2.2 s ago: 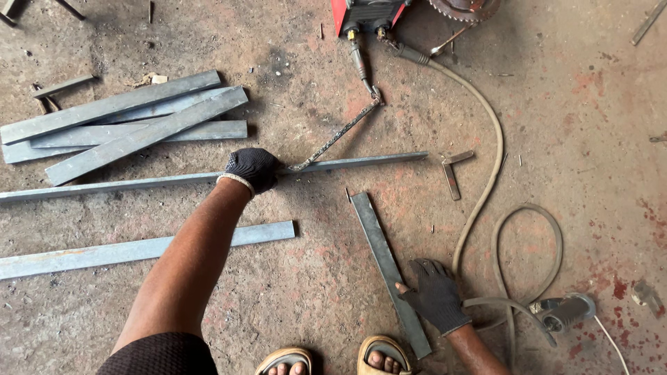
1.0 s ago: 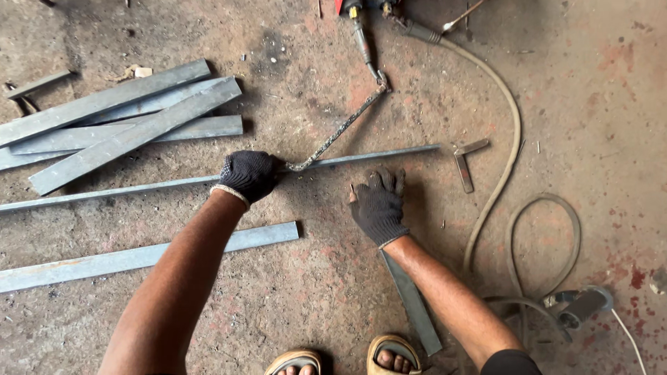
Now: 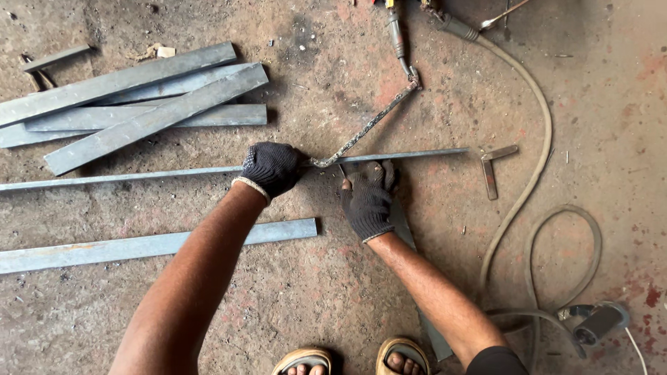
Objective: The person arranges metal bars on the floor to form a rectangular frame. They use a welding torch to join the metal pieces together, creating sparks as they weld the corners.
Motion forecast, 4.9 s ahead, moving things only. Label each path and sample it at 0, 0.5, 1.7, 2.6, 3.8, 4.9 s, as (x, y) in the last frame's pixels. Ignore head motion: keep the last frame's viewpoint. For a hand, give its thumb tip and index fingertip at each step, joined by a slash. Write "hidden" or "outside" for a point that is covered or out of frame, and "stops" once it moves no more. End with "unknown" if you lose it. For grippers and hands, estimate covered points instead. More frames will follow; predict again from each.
long steel flat bar: (233, 169) (236, 171) (158, 177) (177, 172) (163, 172) (177, 166)
short dark welding rod stub: hidden hidden hidden (195, 202) (195, 202) (203, 177)
left hand: (310, 167)/(303, 164) (313, 169)/(304, 166) (298, 160)/(295, 162) (304, 154)/(303, 156) (206, 212)/(187, 214) (197, 179)/(183, 176)
right hand: (345, 185)/(351, 181) (341, 186)/(353, 179) (351, 261)/(360, 254) (314, 187)/(318, 165) (311, 165)/(320, 149) (314, 161)/(324, 148)

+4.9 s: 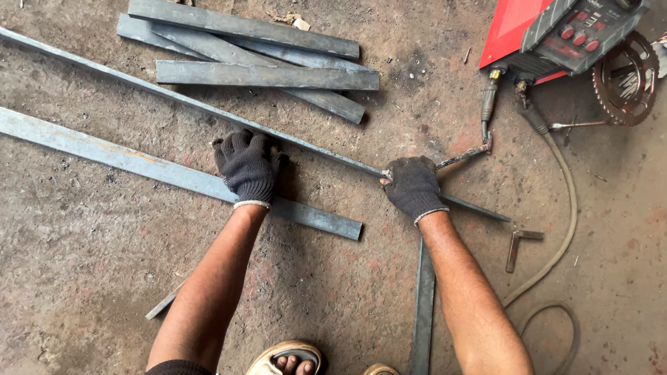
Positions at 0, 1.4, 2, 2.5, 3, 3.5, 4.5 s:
long steel flat bar: (256, 127) (243, 132) (242, 123) (251, 129) (269, 133) stops
short dark welding rod stub: (279, 148) hidden hidden hidden (322, 163) hidden hidden
left hand: (276, 148)/(264, 139) (277, 153)/(262, 143) (274, 152)/(265, 143) (286, 164)/(278, 163) (326, 171)/(317, 165) (329, 170)/(319, 166) (326, 171)/(316, 158)

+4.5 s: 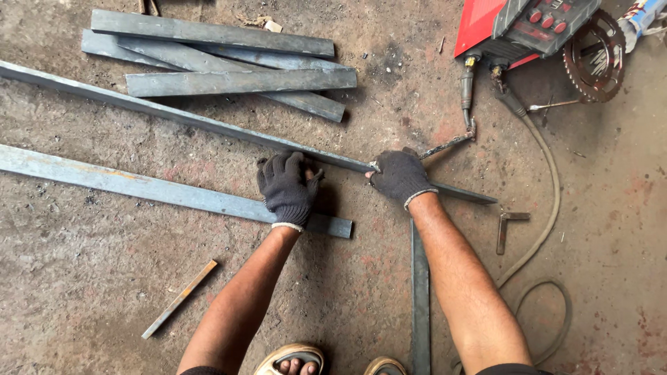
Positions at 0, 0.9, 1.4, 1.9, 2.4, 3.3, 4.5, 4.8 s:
long steel flat bar: (250, 136) (248, 138) (250, 140) (265, 140) (271, 143) (319, 160) (341, 160) (353, 167)
left hand: (311, 170)/(300, 158) (306, 157)/(291, 156) (305, 156)/(289, 156) (305, 156)/(288, 153) (303, 158)/(286, 155) (283, 155)/(261, 156) (424, 200)/(421, 193) (434, 206)/(432, 191)
right hand: (365, 176)/(377, 170) (362, 178)/(374, 169) (363, 183)/(372, 153) (411, 215)/(436, 181) (478, 241)/(494, 205) (448, 218)/(461, 192) (444, 209)/(449, 198) (425, 291)/(443, 273)

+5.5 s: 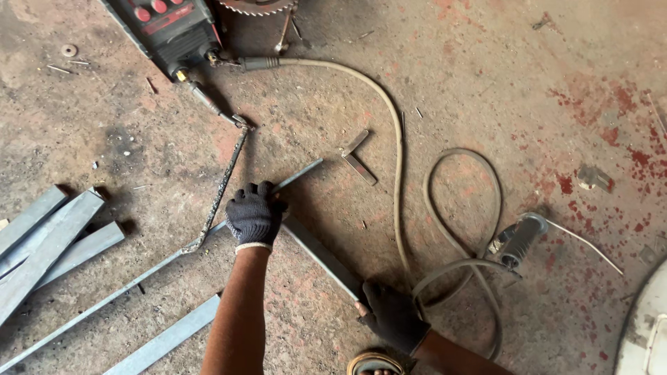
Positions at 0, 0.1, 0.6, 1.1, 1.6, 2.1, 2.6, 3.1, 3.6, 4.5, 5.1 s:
long steel flat bar: (167, 261) (169, 262) (164, 264) (167, 262) (173, 261) (178, 261) (176, 261) (175, 260) (176, 261) (179, 260) (184, 256)
short steel flat bar: (344, 285) (355, 277) (361, 265) (361, 262) (356, 258) (355, 265) (358, 262) (361, 267) (366, 237) (353, 268) (354, 265)
small metal try square: (350, 157) (350, 157) (350, 157) (360, 145) (368, 143) stops
right hand: (359, 304)/(368, 295) (367, 296)/(373, 292) (362, 268)/(369, 276) (356, 263)/(358, 269) (352, 264)/(355, 274) (354, 272)/(357, 279) (355, 261)/(360, 269) (355, 271)/(352, 285) (366, 236)/(362, 246) (341, 267)/(343, 273) (344, 267)/(344, 267)

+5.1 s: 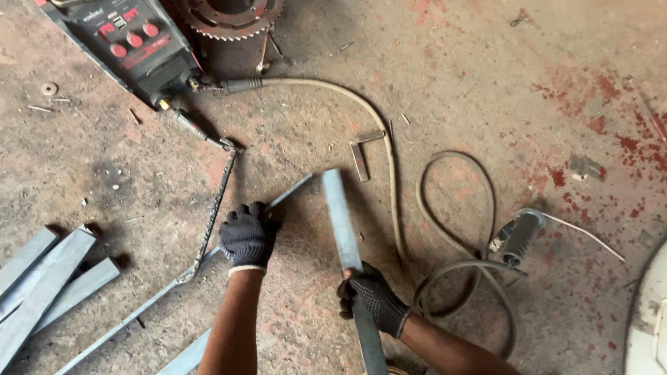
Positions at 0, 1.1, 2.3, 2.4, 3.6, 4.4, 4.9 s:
long steel flat bar: (181, 277) (165, 278) (163, 295) (162, 298) (160, 294) (159, 295) (157, 298)
short steel flat bar: (353, 273) (410, 278) (366, 244) (381, 231) (357, 232) stops
welding electrode holder with cable: (520, 237) (520, 237) (503, 222) (509, 220) (548, 170) stops
left hand: (279, 215)/(262, 210) (263, 223)/(247, 216) (271, 218)/(255, 217) stops
right hand: (343, 276)/(344, 275) (406, 289)/(405, 302) (379, 266)/(388, 267) (391, 252)/(398, 253) (371, 255)/(381, 257) stops

